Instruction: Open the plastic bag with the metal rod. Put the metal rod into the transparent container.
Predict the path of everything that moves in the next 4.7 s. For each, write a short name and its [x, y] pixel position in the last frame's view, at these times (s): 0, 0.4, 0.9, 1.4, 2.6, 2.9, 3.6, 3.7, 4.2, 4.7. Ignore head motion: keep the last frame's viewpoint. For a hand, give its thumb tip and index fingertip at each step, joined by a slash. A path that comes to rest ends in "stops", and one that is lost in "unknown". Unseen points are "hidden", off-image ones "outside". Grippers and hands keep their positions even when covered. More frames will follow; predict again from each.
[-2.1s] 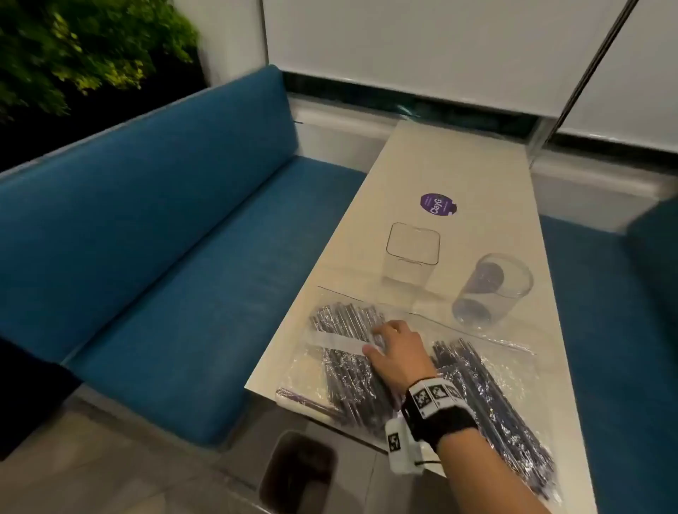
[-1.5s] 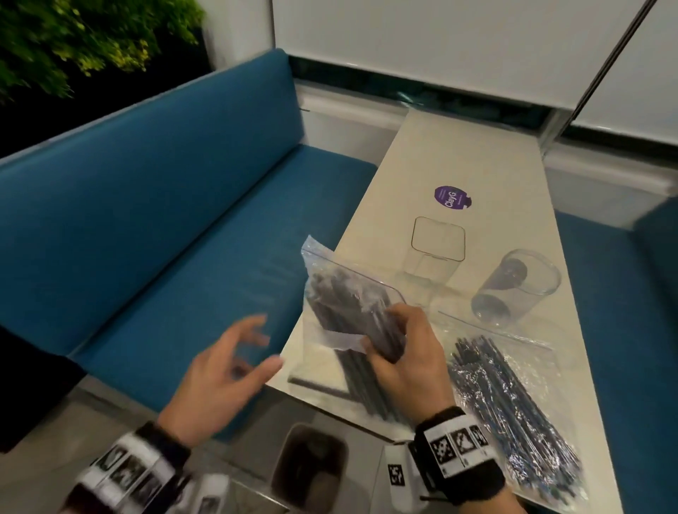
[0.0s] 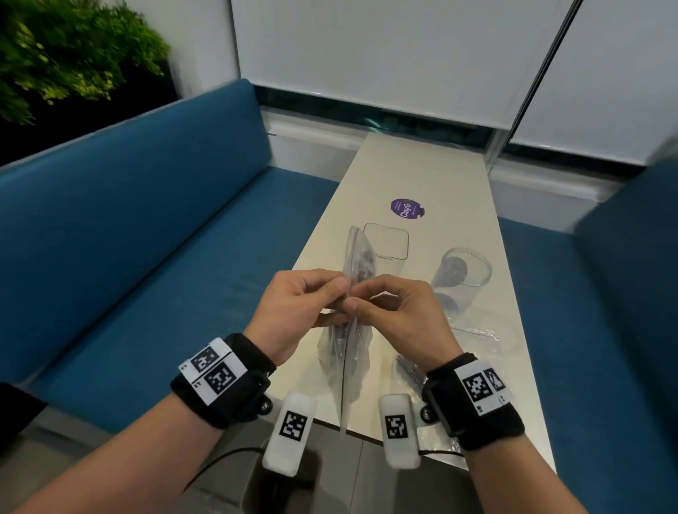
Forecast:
clear zip plastic bag: [349, 329] [352, 327] [343, 325] [332, 317] [336, 317] [347, 324] [347, 341] [343, 323] [349, 320] [346, 338]
bundle of wrapped grey metal rods: [349, 331] [351, 334] [337, 328] [335, 307] [339, 308] [349, 313] [348, 334] [346, 312] [355, 315] [339, 318]
left hand: [341, 283]/[353, 288] [354, 289]/[356, 294] [337, 273]/[327, 284] [311, 270]/[325, 258] [322, 245]/[322, 263] [318, 251]/[305, 247] [324, 257]/[313, 275] [323, 253]/[311, 274] [311, 267]/[316, 276] [315, 305]/[334, 276]
right hand: [347, 301]/[349, 297] [358, 275]/[365, 290] [349, 292]/[359, 281] [363, 289]/[365, 247] [392, 324]/[377, 262] [407, 304]/[407, 269] [389, 284]/[383, 292] [387, 278]/[383, 288] [392, 297]/[402, 286] [380, 328]/[376, 294]

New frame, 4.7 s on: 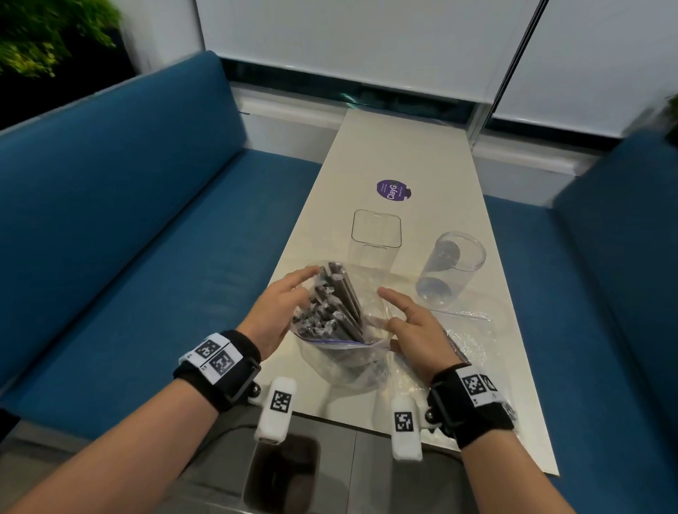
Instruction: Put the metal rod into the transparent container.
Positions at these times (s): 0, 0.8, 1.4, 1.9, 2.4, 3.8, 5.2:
clear zip plastic bag: [344, 337] [340, 327] [340, 328] [381, 365] [403, 337] [354, 344] [357, 332]
bundle of wrapped grey metal rods: [336, 316] [342, 299] [326, 293] [370, 317] [397, 288] [355, 322] [358, 305]
left hand: [310, 305]/[327, 271] [328, 344]/[330, 272] [341, 337]/[336, 298] [378, 365]/[357, 295] [418, 317]/[374, 269] [329, 292]/[317, 296] [330, 285]/[321, 277]
right hand: [380, 324]/[373, 287] [365, 339]/[360, 286] [360, 313]/[365, 293] [320, 394]/[328, 391] [354, 353]/[365, 346] [356, 340]/[379, 307] [369, 326]/[384, 297]

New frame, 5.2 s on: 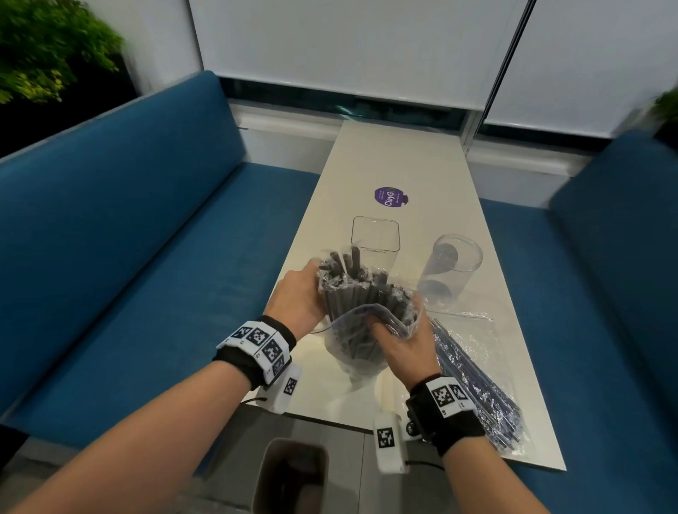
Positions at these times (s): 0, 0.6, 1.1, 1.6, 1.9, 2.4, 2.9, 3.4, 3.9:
clear zip plastic bag: [360, 334] [365, 335] [361, 334] [372, 327] [368, 333] [356, 338] [363, 343] [357, 346] [355, 344]
bundle of wrapped grey metal rods: [360, 307] [366, 306] [366, 309] [379, 298] [372, 301] [359, 311] [374, 311] [373, 320] [361, 312]
left hand: [333, 289]/[323, 282] [323, 288]/[318, 300] [325, 288]/[329, 303] [348, 286]/[342, 281] [326, 281]/[337, 293] [326, 300]/[325, 306] [346, 294]/[347, 275] [336, 386]/[346, 302] [357, 359]/[351, 304]
right hand: [372, 327]/[385, 298] [374, 321]/[393, 295] [376, 329]/[393, 298] [389, 317]/[403, 299] [390, 324]/[396, 307] [356, 328]/[383, 293] [345, 342]/[384, 296] [350, 346]/[366, 318] [336, 376]/[357, 323]

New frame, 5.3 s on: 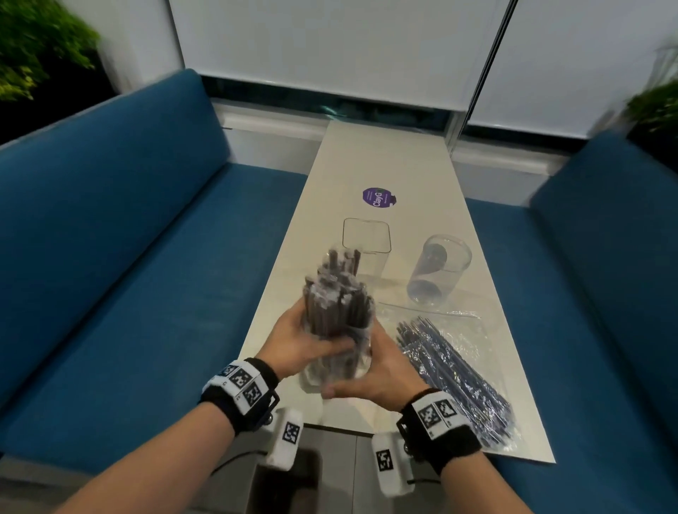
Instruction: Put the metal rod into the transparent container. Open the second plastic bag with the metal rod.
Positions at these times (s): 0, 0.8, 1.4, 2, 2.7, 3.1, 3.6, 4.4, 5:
clear zip plastic bag: [339, 355] [443, 237] [417, 250] [411, 202] [414, 113] [395, 149] [386, 187] [394, 188] [413, 151]
bundle of wrapped grey metal rods: [338, 313] [427, 218] [406, 251] [398, 212] [399, 134] [384, 170] [371, 223] [368, 255] [368, 255]
left hand: [351, 345]/[335, 302] [435, 216]/[374, 186] [398, 264]/[402, 204] [374, 230]/[361, 211] [403, 159]/[376, 178] [385, 190]/[370, 209] [372, 211]/[360, 193] [376, 180]/[356, 187] [357, 120]/[359, 110]
right hand: [323, 394]/[342, 309] [422, 273]/[434, 222] [406, 280]/[415, 237] [407, 273]/[400, 206] [395, 137]/[405, 120] [382, 170]/[392, 163] [373, 206]/[381, 205] [393, 202]/[388, 204] [408, 203]/[416, 189]

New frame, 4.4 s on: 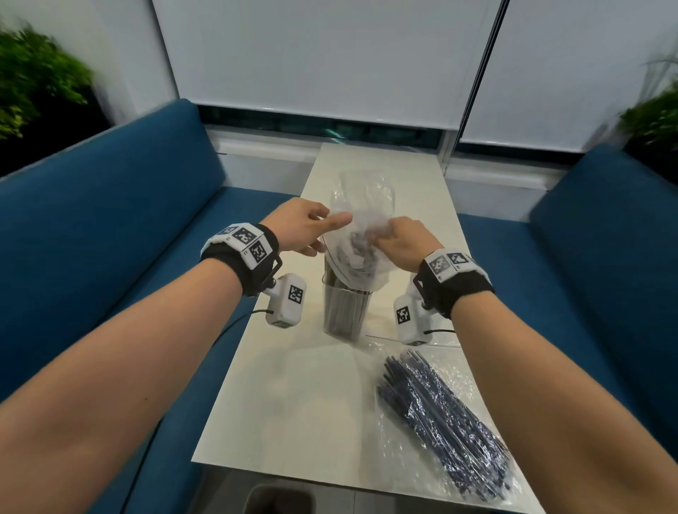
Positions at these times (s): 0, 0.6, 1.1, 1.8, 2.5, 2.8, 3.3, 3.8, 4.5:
clear zip plastic bag: [361, 228] [375, 193] [374, 293] [305, 415] [328, 398] stops
clear zip plastic bag: [443, 422] [443, 422] [443, 422] [443, 422] [454, 417] [483, 387] [477, 416] [482, 416] [518, 403]
bundle of wrapped dark metal rods: [444, 424] [444, 424] [444, 424] [444, 424] [453, 423] [480, 404] [463, 442] [477, 431] [496, 419]
left hand: [350, 215]/[334, 220] [324, 157]/[327, 145] [322, 264]/[337, 222] [266, 394]/[268, 374] [438, 411]/[437, 407] [468, 324]/[457, 356] [484, 353]/[452, 350] [463, 337]/[464, 344] [524, 320]/[514, 356]
right hand: [371, 235]/[368, 236] [383, 238]/[394, 221] [393, 301]/[402, 255] [340, 403]/[337, 392] [472, 427]/[488, 392] [511, 438]/[528, 426] [590, 406]/[575, 397] [488, 392]/[501, 386] [552, 371]/[540, 387]

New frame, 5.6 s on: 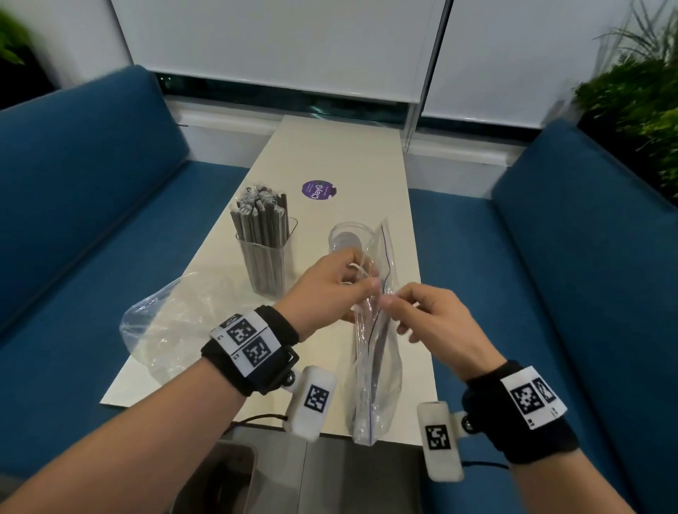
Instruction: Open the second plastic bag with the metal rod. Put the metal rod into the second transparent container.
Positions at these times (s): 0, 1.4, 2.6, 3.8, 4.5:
clear zip plastic bag: [376, 341] [396, 319] [378, 318] [375, 353] [414, 300]
bundle of wrapped dark metal rods: [372, 350] [397, 324] [382, 329] [361, 332] [393, 274]
left hand: [376, 282]/[373, 277] [374, 255]/[370, 280] [353, 266]/[348, 248] [379, 355]/[363, 322] [407, 315]/[352, 238]
right hand: [380, 301]/[386, 313] [444, 278]/[432, 292] [416, 298]/[397, 272] [401, 348]/[415, 314] [395, 340]/[400, 310]

